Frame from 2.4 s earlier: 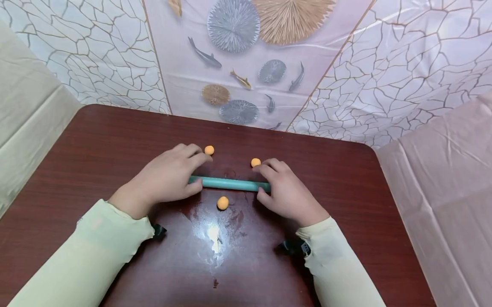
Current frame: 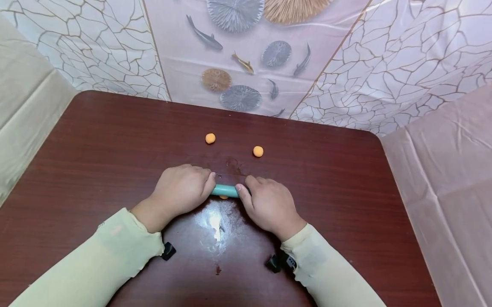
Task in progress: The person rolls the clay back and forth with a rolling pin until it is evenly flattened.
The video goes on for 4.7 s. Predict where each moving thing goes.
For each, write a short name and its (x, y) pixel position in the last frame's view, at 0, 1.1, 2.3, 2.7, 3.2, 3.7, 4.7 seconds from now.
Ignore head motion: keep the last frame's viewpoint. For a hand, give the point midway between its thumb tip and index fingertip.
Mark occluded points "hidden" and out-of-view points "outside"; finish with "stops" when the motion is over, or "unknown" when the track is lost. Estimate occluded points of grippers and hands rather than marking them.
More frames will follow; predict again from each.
teal rolling pin: (225, 190) (224, 189) hidden hidden (223, 175) (223, 185) (224, 200)
orange clay piece: (224, 197) (224, 192) hidden hidden (224, 187) stops
left hand: (213, 183) (221, 154) unknown
right hand: (249, 190) (245, 165) unknown

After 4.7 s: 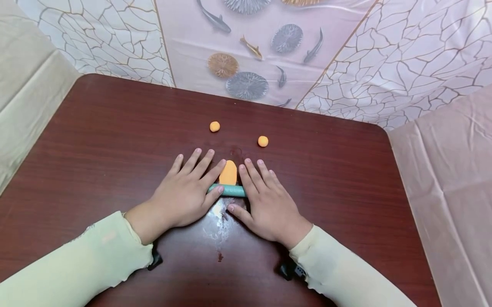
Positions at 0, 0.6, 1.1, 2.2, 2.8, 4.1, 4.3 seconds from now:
teal rolling pin: (228, 190) (229, 191) (227, 180) (226, 164) (226, 168) (228, 185) (228, 188)
left hand: (229, 175) (229, 172) (230, 152) (230, 121) (232, 128) (237, 173) (236, 178)
right hand: (240, 186) (240, 185) (243, 156) (249, 125) (246, 133) (236, 180) unknown

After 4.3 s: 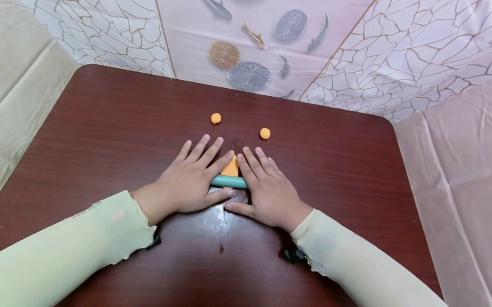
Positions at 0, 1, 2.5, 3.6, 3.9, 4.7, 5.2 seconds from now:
teal rolling pin: (229, 182) (230, 174) (229, 156) (228, 170) (229, 172) (229, 180) (229, 180)
left hand: (238, 171) (237, 153) (232, 110) (233, 141) (233, 147) (234, 168) unknown

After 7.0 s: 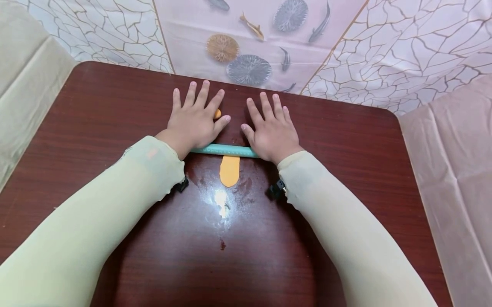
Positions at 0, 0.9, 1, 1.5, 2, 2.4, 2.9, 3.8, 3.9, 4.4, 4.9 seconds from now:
teal rolling pin: (229, 151) (230, 171) (230, 173) (229, 181) (231, 189) (232, 190) (233, 181) (230, 157) (230, 154) (230, 150) (230, 160)
left hand: (231, 104) (235, 146) (233, 151) (232, 167) (232, 183) (235, 196) (236, 174) (231, 117) (231, 112) (230, 104) (232, 122)

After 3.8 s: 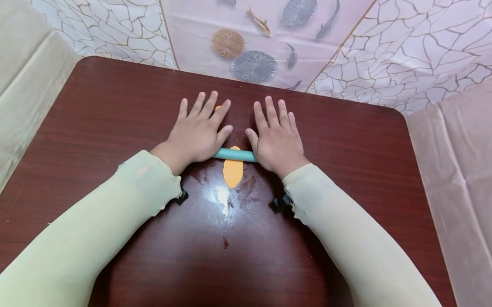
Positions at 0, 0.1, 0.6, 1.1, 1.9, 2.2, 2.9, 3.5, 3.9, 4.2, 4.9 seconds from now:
teal rolling pin: (234, 155) (234, 152) (234, 148) (234, 158) (232, 174) (232, 180) (231, 188) (232, 178) (233, 170) (234, 162) (236, 148)
left hand: (235, 114) (236, 109) (235, 101) (236, 120) (235, 157) (232, 171) unknown

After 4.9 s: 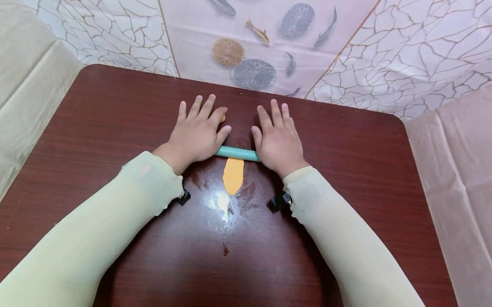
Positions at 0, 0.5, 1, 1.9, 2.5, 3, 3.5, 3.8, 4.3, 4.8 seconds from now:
teal rolling pin: (236, 153) (236, 147) (238, 145) stops
left hand: (232, 118) (231, 105) (235, 120) (227, 142) stops
right hand: (261, 117) (267, 105) (268, 102) (241, 182) (234, 186) (235, 184) (237, 184) (234, 184) (240, 200) (240, 200)

